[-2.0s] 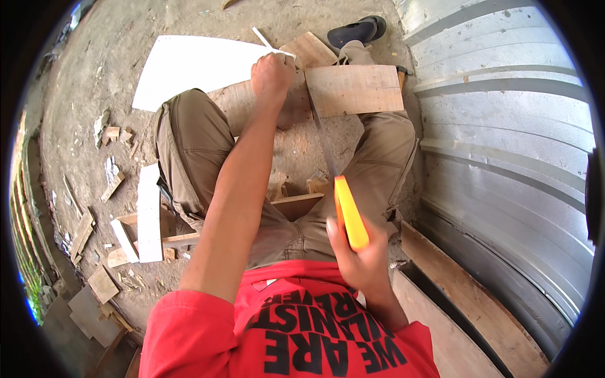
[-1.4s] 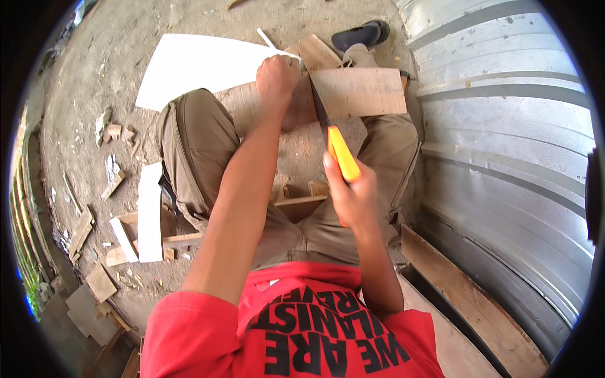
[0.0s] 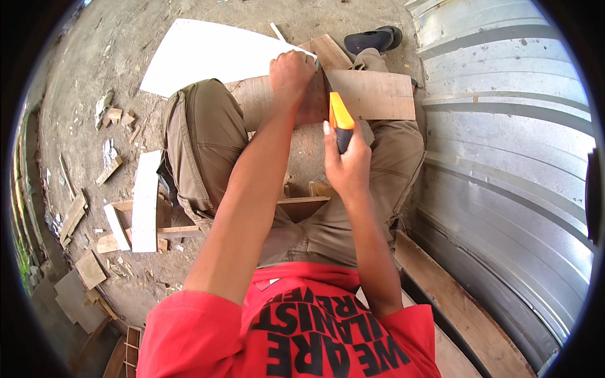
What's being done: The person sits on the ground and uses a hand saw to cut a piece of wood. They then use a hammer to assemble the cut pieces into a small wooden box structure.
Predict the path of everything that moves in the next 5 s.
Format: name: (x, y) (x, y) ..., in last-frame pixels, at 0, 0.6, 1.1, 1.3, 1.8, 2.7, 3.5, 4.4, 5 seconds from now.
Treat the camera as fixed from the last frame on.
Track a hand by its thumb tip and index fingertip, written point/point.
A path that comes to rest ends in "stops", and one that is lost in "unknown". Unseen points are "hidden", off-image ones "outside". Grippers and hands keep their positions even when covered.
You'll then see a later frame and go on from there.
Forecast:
hand saw with orange handle: (333, 96) (344, 138) (357, 203) (344, 141) (359, 201) (344, 134) (328, 92) (339, 152) (331, 94)
right hand: (330, 129)/(337, 130) (347, 188)/(353, 184) (360, 265)/(365, 261) (351, 186)/(355, 180) (361, 267)/(367, 260) (349, 180)/(353, 177) (326, 128)/(332, 129) (339, 201)/(343, 198) (328, 132)/(334, 137)

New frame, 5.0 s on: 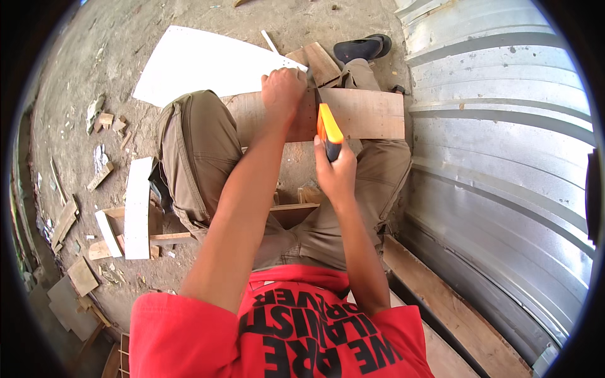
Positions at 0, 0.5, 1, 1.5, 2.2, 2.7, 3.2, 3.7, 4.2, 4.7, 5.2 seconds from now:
hand saw with orange handle: (321, 107) (321, 109) (340, 207) (330, 155) (332, 177) (317, 109) (328, 132) (334, 172) (319, 117) (322, 125) (320, 128)
right hand: (318, 144)/(324, 148) (320, 148)/(324, 152) (345, 253)/(348, 246) (332, 200)/(335, 197) (334, 222)/(337, 218) (315, 144)/(318, 150) (326, 165)/(328, 171) (335, 220)/(338, 218) (318, 150)/(321, 153) (316, 161)/(320, 165) (315, 167)/(318, 172)

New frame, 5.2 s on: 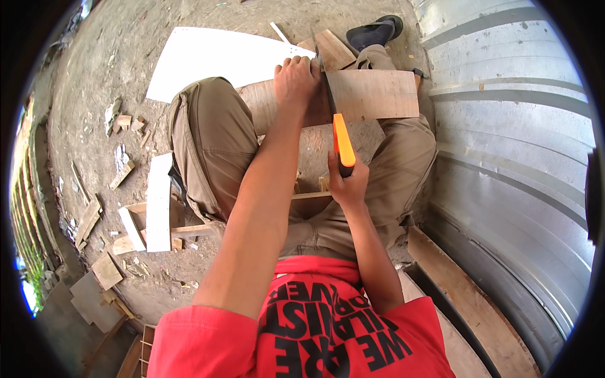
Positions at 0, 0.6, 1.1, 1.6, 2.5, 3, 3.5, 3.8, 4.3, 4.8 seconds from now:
hand saw with orange handle: (336, 113) (346, 134) (356, 188) (342, 120) (350, 118) (313, 91) (320, 103) stops
brown wooden plank: (312, 102) (310, 102) (314, 101) (271, 104) (261, 106) (240, 80) (254, 90) (270, 93) (227, 63) (237, 58)
claw hammer with wooden handle: (418, 81) (418, 81) (418, 81) (418, 81) (418, 81) (418, 81) (418, 81) (419, 89) (413, 92) (427, 43)
left hand: (314, 63)/(305, 69) (312, 64)/(306, 67) (311, 65)/(303, 68) (312, 65)/(306, 70) (300, 116)/(311, 85) (252, 84)/(244, 69) (273, 86)/(248, 87) (287, 97)/(269, 89) (171, 71)/(169, 73) (189, 61)/(193, 65)
right hand: (331, 153)/(335, 158) (347, 176)/(351, 178) (353, 239)/(357, 236) (342, 160)/(345, 162) (339, 162)/(342, 163) (299, 128)/(302, 122) (371, 83)/(375, 85) (407, 95)/(413, 97) (403, 107)/(409, 109) (420, 82)/(417, 92)

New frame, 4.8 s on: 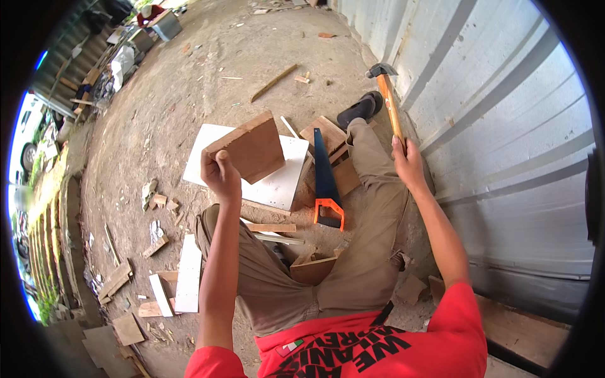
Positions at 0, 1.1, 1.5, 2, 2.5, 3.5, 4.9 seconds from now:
brown wooden plank: (250, 149) (260, 152) (258, 150) (262, 143) (264, 142) (272, 147) (269, 173)
claw hammer with wooden handle: (390, 106) (269, 156) (274, 158) (291, 96) (273, 115) (291, 141) (326, 164)
left hand: (218, 150)/(221, 154) (254, 152)/(249, 146) (259, 154)/(255, 147) (257, 150)/(254, 140) (262, 152)/(256, 140) (272, 156)/(266, 145) (256, 138)/(256, 144)
right hand: (393, 141)/(396, 152) (306, 200)/(322, 189) (315, 201)/(332, 196) (318, 188)/(339, 183) (309, 204)/(327, 188) (329, 204)/(349, 198) (340, 221)/(344, 212)

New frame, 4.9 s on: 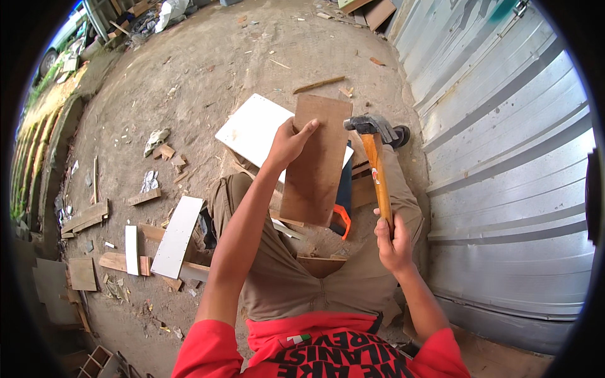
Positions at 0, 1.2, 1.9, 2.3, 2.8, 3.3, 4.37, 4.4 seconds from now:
brown wooden plank: (315, 161) (310, 204) (308, 206) (308, 201) (297, 195) (295, 171) (317, 156) (312, 154)
claw hammer with wooden handle: (377, 170) (340, 175) (354, 187) (372, 173) (408, 235) hidden (427, 271) (427, 271)
left hand: (319, 125)/(310, 130) (315, 176)/(301, 157) (312, 173)/(299, 157) (318, 173)/(300, 152) (317, 187)/(307, 164) (261, 153)/(261, 138) (297, 154)/(310, 152) (299, 153)/(311, 152)
right hand: (379, 221)/(379, 215) (352, 201)/(358, 206) (358, 217)/(364, 221) (376, 204)/(380, 210) (405, 246)/(409, 245) (415, 193)/(427, 182) (389, 173)/(398, 160) (407, 174)/(413, 162)

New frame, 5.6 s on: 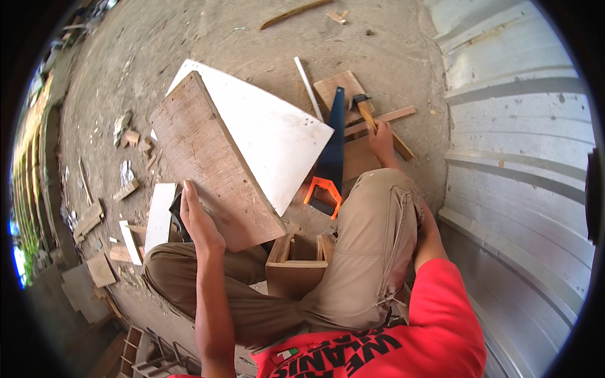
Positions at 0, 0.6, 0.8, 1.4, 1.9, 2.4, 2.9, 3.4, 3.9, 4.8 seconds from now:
brown wooden plank: (214, 163) (184, 237) (194, 212) (209, 194) (186, 154) (267, 146) (272, 105) (263, 108) (309, 93) (288, 79)
white and brown wooden box structure: (159, 222) (159, 222) (159, 222) (159, 237) (77, 254) (203, 140) (234, 106) (208, 158) (180, 136) (215, 167)
left hand: (183, 184)/(192, 176) (174, 256)/(190, 248) (161, 252)/(168, 251) (147, 246)/(153, 248) (86, 315)/(80, 299) (171, 211)/(177, 190) (195, 155)/(210, 136) (112, 158)/(132, 151) (94, 189)/(103, 170) (95, 185)/(116, 146)
right hand: (370, 123)/(378, 119) (180, 221)/(195, 196) (190, 212)/(198, 196) (215, 191)/(222, 172) (208, 143)/(197, 135) (298, 136)/(274, 122) (319, 94)/(304, 82) (295, 76)/(283, 67) (337, 70)/(330, 70) (352, 66)/(320, 43)

